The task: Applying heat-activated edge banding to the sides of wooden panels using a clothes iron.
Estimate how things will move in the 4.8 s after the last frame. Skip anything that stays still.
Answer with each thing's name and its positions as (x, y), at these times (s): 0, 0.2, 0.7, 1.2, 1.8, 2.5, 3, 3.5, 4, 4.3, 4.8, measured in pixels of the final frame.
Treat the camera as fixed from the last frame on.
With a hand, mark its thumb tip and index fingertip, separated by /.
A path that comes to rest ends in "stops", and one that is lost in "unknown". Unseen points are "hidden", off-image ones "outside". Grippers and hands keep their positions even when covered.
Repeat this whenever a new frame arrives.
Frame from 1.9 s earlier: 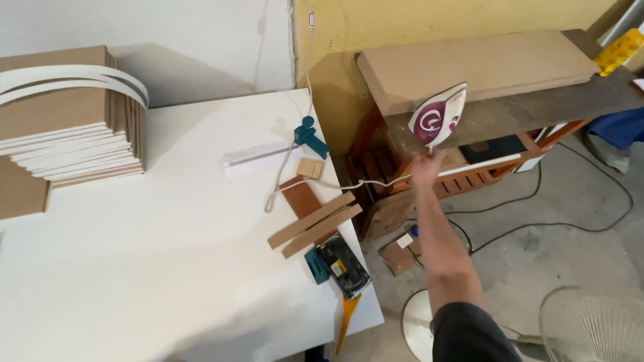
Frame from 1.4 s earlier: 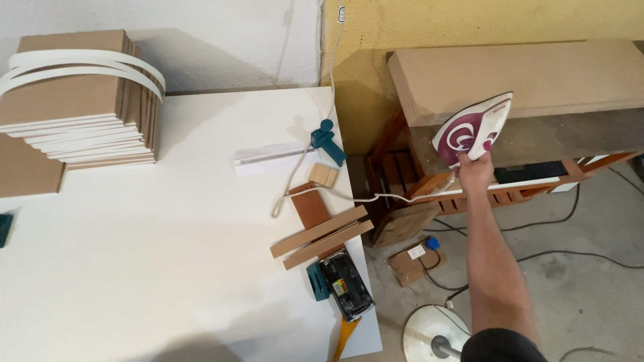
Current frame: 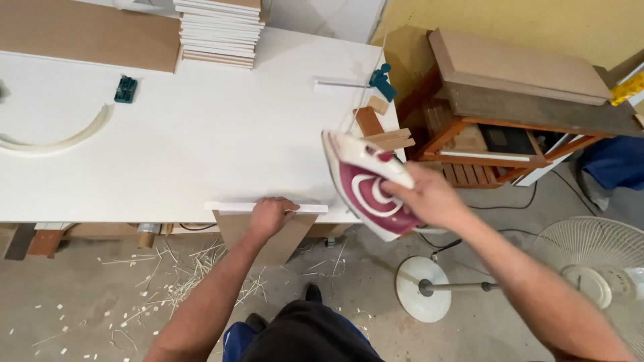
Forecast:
white and purple clothes iron: (372, 186) (351, 211) (335, 210) (321, 209) (285, 208) (337, 207) (313, 200) (284, 202) (323, 199) (296, 200) (293, 198)
folded white paper sheet: (268, 207) (264, 207) (254, 206) (260, 209) (249, 208) (265, 208) (259, 207) (244, 207) (261, 208) (252, 207) (254, 212)
left hand: (293, 212)/(297, 209) (292, 212)/(295, 208) (290, 215)/(288, 208) (248, 213)/(250, 211) (238, 211)/(240, 209) (235, 213)/(236, 211) (238, 210)/(235, 210) (233, 211)/(234, 211) (237, 211)/(234, 211) (238, 210)/(236, 209) (227, 215)/(220, 216)
right hand: (383, 185)/(395, 184) (346, 202)/(366, 203) (325, 199)/(342, 200) (312, 199)/(332, 198) (276, 199)/(294, 194) (330, 200)/(342, 193) (315, 202)/(319, 189) (287, 202)/(287, 187) (326, 202)/(328, 189) (300, 201)/(300, 187) (294, 202)/(299, 187)

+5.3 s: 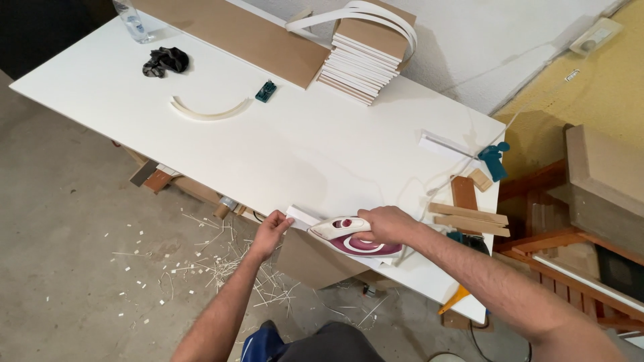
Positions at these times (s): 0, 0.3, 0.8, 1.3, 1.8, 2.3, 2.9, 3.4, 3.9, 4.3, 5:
white and purple clothes iron: (356, 236) (351, 233) (331, 225) (320, 221) (304, 211) (304, 213) (304, 213) (306, 214) (315, 218) (335, 229) (384, 254)
folded white paper sheet: (327, 236) (329, 236) (324, 241) (314, 234) (300, 228) (301, 229) (300, 227) (301, 228) (304, 229) (322, 239) (364, 261)
left hand: (293, 220)/(288, 225) (289, 231)/(286, 213) (288, 237)/(288, 223) (289, 239)/(293, 217) (291, 230)/(296, 219) (292, 225)/(294, 218) stops
right hand: (356, 239)/(365, 226) (352, 236)/(361, 224) (329, 225)/(341, 214) (317, 218)/(331, 209) (302, 209)/(315, 201) (300, 209)/(315, 201) (300, 208)/(317, 200) (303, 210)/(319, 203) (314, 214)/(328, 207) (333, 227)/(348, 219) (384, 254)/(397, 246)

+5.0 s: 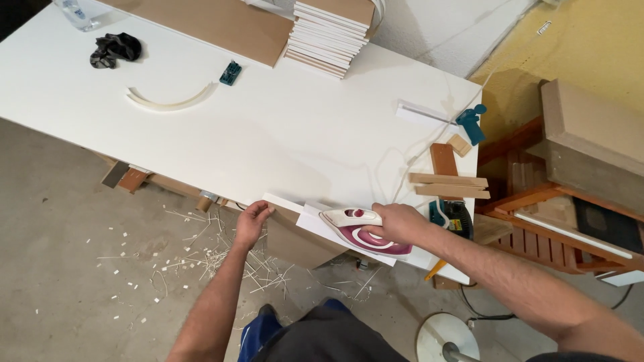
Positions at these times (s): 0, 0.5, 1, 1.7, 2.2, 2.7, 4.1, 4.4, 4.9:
white and purple clothes iron: (365, 230) (364, 231) (365, 230) (365, 230) (365, 232) (371, 234) (293, 203) (302, 182) (359, 160)
folded white paper sheet: (346, 239) (346, 238) (346, 238) (346, 238) (346, 238) (349, 240) (286, 219) (288, 215) (200, 199)
left hand: (272, 209)/(270, 204) (267, 211)/(251, 196) (291, 202)/(279, 186) (294, 206)/(292, 188) (267, 215)/(271, 218) (310, 217)/(308, 223) (239, 203)/(256, 200) (246, 201)/(253, 200) (171, 215)/(162, 220)
right hand: (365, 230)/(378, 221) (365, 231)/(377, 222) (364, 231)/(376, 221) (363, 230)/(375, 221) (364, 232)/(376, 222) (371, 235)/(382, 225) (287, 200)/(303, 190) (305, 178)/(320, 170) (361, 175)/(379, 169)

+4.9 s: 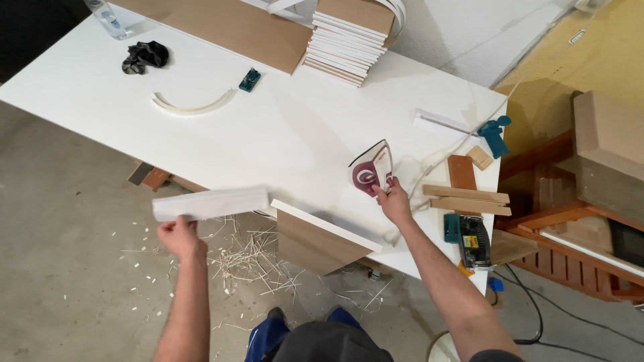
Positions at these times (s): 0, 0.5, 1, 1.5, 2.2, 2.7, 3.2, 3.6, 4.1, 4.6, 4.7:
folded white paper sheet: (211, 204) (236, 273) (250, 262) (259, 253) (236, 255) stops
orange scraper: (465, 268) (465, 268) (465, 268) (460, 276) (312, 227) (307, 227) (308, 227) (307, 225) (320, 223) (307, 208) (304, 213)
left hand: (185, 218)/(176, 222) (238, 250)/(242, 240) (283, 228)/(270, 212) (288, 223)/(276, 217) (295, 220)/(280, 219) stops
right hand: (372, 186)/(392, 180) (368, 211)/(376, 210) (314, 240)/(310, 218) (447, 275)/(462, 285) (320, 232)/(316, 218) (315, 230)/(312, 217) (314, 230)/(312, 217) (315, 229)/(312, 215) (320, 230)/(328, 210) (307, 214)/(312, 213) (306, 215)/(311, 213)

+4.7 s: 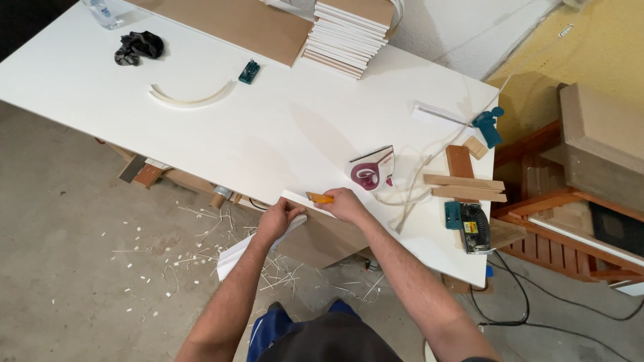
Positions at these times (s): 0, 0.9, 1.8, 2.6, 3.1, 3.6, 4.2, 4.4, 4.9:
folded white paper sheet: (248, 246) (247, 246) (247, 245) (248, 246) (280, 241) (330, 236) (367, 230) (354, 227) (315, 207)
orange scraper: (324, 199) (337, 195) (320, 221) (325, 224) (433, 232) (432, 247) stops
left hand: (304, 209)/(288, 209) (303, 208)/(288, 209) (304, 209)/(287, 209) (304, 209)/(287, 209) (293, 210)/(278, 217) (275, 180)/(278, 183) (343, 198)/(327, 187) (334, 185)/(318, 177) (285, 156)/(270, 145)
right hand: (319, 203)/(323, 201) (335, 208)/(335, 204) (330, 222)/(315, 205) (334, 228)/(322, 212) (429, 235)/(434, 234) (395, 235)/(375, 225) (340, 222)/(343, 213) (332, 237)/(337, 220) (327, 253)/(333, 254)

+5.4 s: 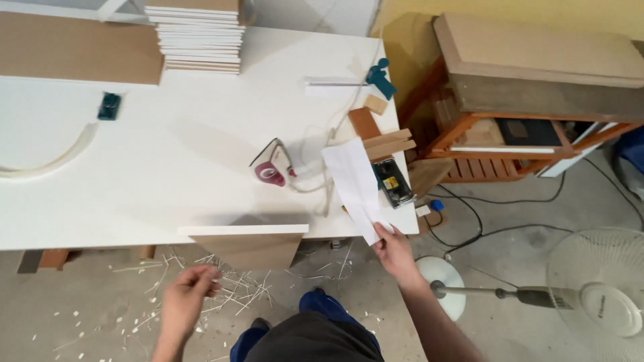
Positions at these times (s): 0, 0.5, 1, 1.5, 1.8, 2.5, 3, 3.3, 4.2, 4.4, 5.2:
white and purple clothes iron: (273, 164) (273, 164) (273, 164) (273, 164) (273, 164) (273, 164) (276, 169) (269, 164) (210, 229) (207, 229) (215, 226)
folded white paper sheet: (356, 191) (404, 255) (424, 246) (407, 232) (409, 232) (402, 233) stops
left hand: (214, 273)/(217, 270) (383, 211)/(392, 208) (390, 171)/(401, 172) (391, 185)/(398, 186) (402, 223)/(405, 216) (175, 233)/(180, 237) (197, 230)/(194, 231) (192, 229)/(193, 230) (197, 252)/(200, 236) (197, 251)/(202, 235) (197, 252)/(197, 238)
right hand: (375, 226)/(375, 225) (426, 294)/(428, 305) (443, 276)/(445, 288) (418, 253)/(417, 258) (416, 265)/(413, 270) (313, 228)/(313, 230) (288, 187)/(299, 172) (276, 173)/(283, 164) (205, 225)/(226, 210) (203, 226)/(223, 209) (211, 225)/(230, 209)

